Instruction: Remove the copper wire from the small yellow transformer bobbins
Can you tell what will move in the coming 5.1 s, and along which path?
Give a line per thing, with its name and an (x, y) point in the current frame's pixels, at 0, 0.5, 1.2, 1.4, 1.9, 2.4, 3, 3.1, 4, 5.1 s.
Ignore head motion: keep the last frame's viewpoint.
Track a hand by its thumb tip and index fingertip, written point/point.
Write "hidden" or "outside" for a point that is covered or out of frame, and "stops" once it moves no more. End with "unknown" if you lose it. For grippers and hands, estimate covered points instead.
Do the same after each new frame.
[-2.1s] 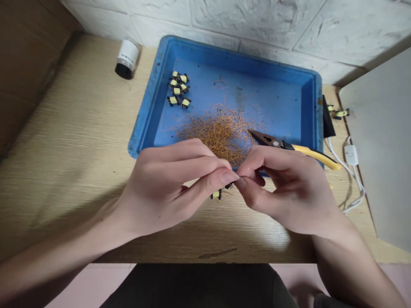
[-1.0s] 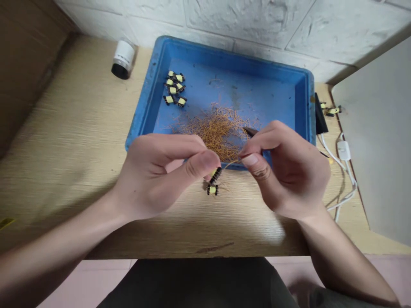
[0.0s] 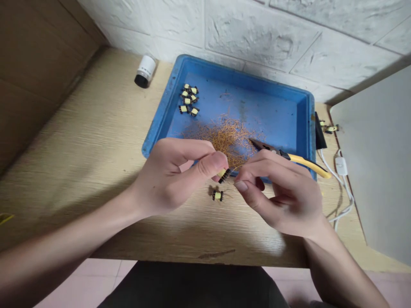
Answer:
small yellow and black transformer bobbin: (223, 174) (222, 168) (227, 171) (229, 173) (229, 170) (231, 173) (239, 166) (236, 166) (238, 172) (236, 172)
left hand: (230, 157)/(214, 186) (226, 153)/(215, 180) (231, 158)/(209, 184) (231, 160)/(218, 184) (228, 157)/(220, 175) (230, 160)/(228, 171) (211, 161)/(234, 154) (223, 172)/(232, 172) (224, 178)/(236, 184) (224, 175)/(234, 180)
right hand: (235, 187)/(237, 195) (246, 175)/(243, 179) (239, 176)/(237, 184) (238, 175)/(241, 186) (236, 174)/(238, 179) (234, 176)/(245, 187) (238, 171)/(249, 178) (236, 173)/(247, 178) (235, 177)/(245, 185) (240, 173)/(246, 186)

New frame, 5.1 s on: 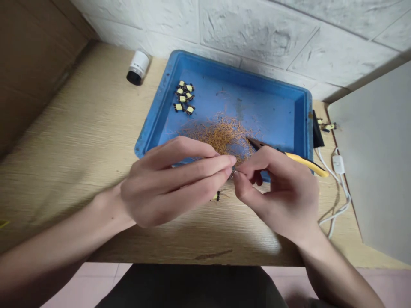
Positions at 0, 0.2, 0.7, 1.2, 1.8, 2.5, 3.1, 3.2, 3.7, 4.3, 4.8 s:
small yellow and black transformer bobbin: (232, 172) (231, 170) (231, 168) (228, 169) (225, 167) (224, 166) (224, 170) (224, 171) (227, 179) (234, 170) (235, 170)
left hand: (220, 175)/(230, 180) (220, 171)/(235, 184) (219, 165)/(233, 172) (218, 164)/(231, 167) (223, 165)/(226, 167) (224, 165)/(225, 169) (226, 166)/(226, 173) (224, 165)/(226, 173) (226, 170)/(233, 185) (225, 167)/(242, 168) (229, 171)/(241, 166)
right hand: (237, 173)/(243, 187) (237, 172)/(234, 183) (237, 172)/(231, 172) (235, 170)/(228, 171) (235, 172)/(232, 181) (240, 173)/(242, 185) (241, 174)/(246, 184) (241, 176)/(246, 186) (237, 187)/(245, 194) (237, 183)/(242, 189) (236, 185)/(242, 189)

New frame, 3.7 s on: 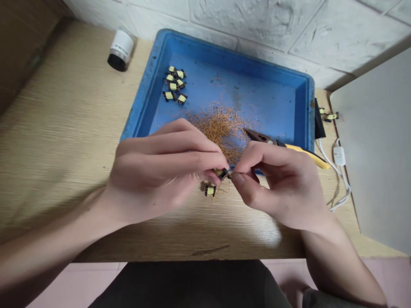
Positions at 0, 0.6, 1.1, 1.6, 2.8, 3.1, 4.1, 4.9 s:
small yellow and black transformer bobbin: (222, 174) (230, 164) (231, 164) (231, 166) (231, 168) (230, 168) (226, 153) (227, 153)
left hand: (221, 165)/(228, 180) (220, 161)/(238, 162) (224, 166)/(237, 159) (224, 168)/(239, 162) (224, 165)/(241, 161) (222, 165)/(244, 166) (222, 154)/(233, 155) (222, 155)/(235, 152)
right hand: (233, 182)/(242, 190) (233, 178)/(239, 184) (232, 180)/(238, 185) (232, 185)/(241, 188) (232, 181)/(242, 188) (233, 182)/(241, 189) (233, 169)/(222, 169) (235, 166)/(224, 172)

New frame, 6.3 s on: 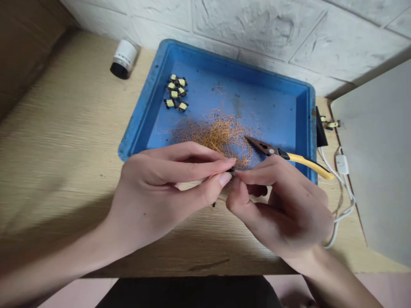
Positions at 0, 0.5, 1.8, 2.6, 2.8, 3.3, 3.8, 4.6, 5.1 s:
left hand: (219, 173)/(243, 171) (219, 171)/(241, 169) (218, 167)/(240, 162) (218, 171)/(241, 166) (215, 168)/(231, 173) (214, 168)/(227, 170) (220, 167)/(242, 167) (220, 171)/(242, 172) (221, 161)/(230, 169)
right hand: (234, 180)/(235, 193) (236, 178)/(238, 193) (241, 176)/(245, 189) (234, 177)/(239, 186) (231, 179)/(235, 189) (236, 176)/(236, 191) (239, 178)/(242, 192) (237, 177)/(244, 195) (239, 172)/(228, 172)

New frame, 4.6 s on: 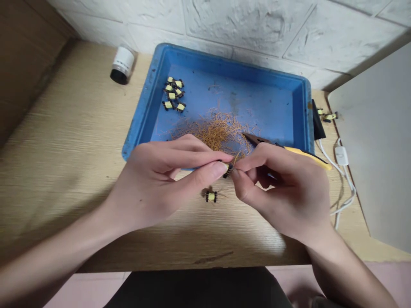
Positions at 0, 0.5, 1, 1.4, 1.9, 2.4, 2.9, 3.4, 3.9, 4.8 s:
small yellow and black transformer bobbin: (227, 169) (223, 164) (217, 166) (219, 171) (219, 168) (220, 166) (220, 162) (217, 161) (216, 161) (222, 166)
left hand: (218, 166)/(238, 166) (218, 157)/(227, 164) (212, 156)/(226, 167) (215, 162)/(226, 178) (214, 160)/(223, 171) (216, 154)/(224, 162) (214, 159)/(228, 158) (213, 155)/(222, 155) (211, 153)/(220, 153) (216, 166)/(226, 161)
right hand: (235, 172)/(241, 187) (236, 166)/(225, 167) (240, 165)/(225, 167) (234, 168)/(225, 172) (238, 166)/(228, 175) (231, 171)/(228, 177) (236, 172)/(232, 183) (234, 173)/(233, 183) (232, 175)/(231, 183) (230, 176)/(235, 184)

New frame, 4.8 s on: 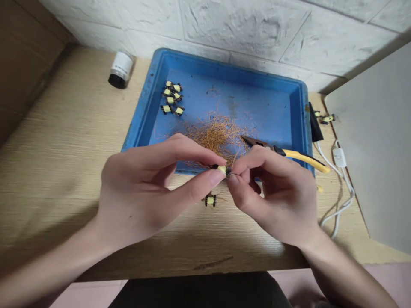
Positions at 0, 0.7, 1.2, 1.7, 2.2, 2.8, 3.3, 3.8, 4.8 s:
small yellow and black transformer bobbin: (222, 170) (225, 179) (227, 181) (225, 182) (224, 181) (219, 183) (219, 184) (218, 188) (217, 199)
left hand: (215, 171)/(225, 165) (219, 176)/(232, 177) (219, 174)/(228, 180) (219, 175)/(226, 182) unknown
right hand: (229, 180)/(235, 188) (225, 186)/(239, 195) (228, 185)/(242, 195) (234, 179)/(246, 195) (235, 180)/(238, 193) (232, 182)/(237, 195) (235, 182)/(230, 196) (238, 190)/(238, 210) (235, 197)/(231, 205)

